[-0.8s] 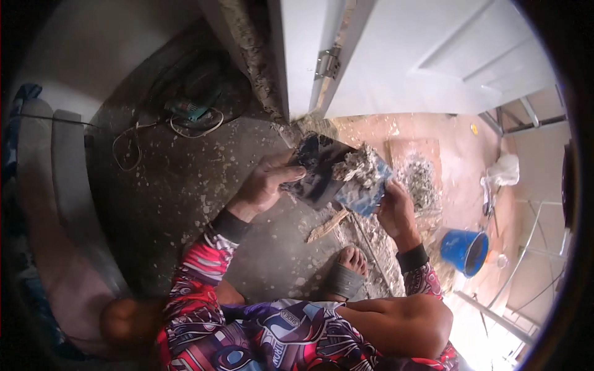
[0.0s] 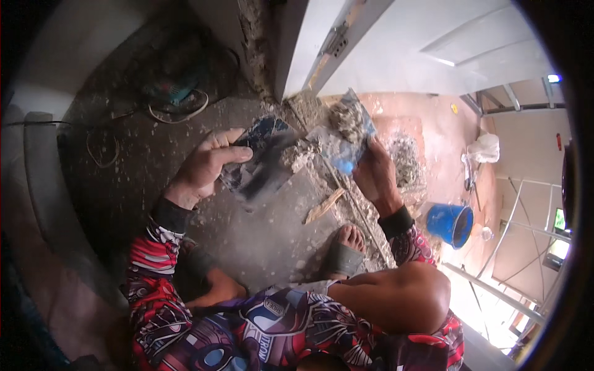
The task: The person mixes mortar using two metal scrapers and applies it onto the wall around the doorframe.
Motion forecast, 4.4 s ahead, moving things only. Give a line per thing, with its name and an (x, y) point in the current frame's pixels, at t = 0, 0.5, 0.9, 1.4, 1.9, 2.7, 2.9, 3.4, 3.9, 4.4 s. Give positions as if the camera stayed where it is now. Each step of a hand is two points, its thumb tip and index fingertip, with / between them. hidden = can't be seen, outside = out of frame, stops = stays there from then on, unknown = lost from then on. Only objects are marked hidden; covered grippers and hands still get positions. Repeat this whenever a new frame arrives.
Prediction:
dark metal scraper: (262, 160) (246, 36) (271, 4) (289, 18) (280, 70) (373, 171) (366, 159) (343, 163) (274, 77) outside
blue metal scraper: (342, 133) (384, 144) (393, 170) (395, 171) (389, 162) (382, 152) (373, 158) (382, 146) (370, 154) (368, 167)
left hand: (251, 154)/(267, 143) (240, 63)/(243, 58) (290, 35)/(279, 16) (300, 51)/(298, 39) (263, 93)/(267, 85) (340, 171)/(367, 164) (339, 163)/(349, 150) (337, 154)/(346, 149) (241, 86)/(245, 63) (277, 8)/outside
right hand: (372, 144)/(361, 133) (407, 150)/(394, 137) (414, 175)/(402, 159) (418, 179)/(407, 161) (417, 172)/(409, 164) (402, 161)/(395, 158) (396, 156)/(386, 153) (398, 151)/(392, 153) (398, 158)/(389, 152) (396, 170)/(389, 164)

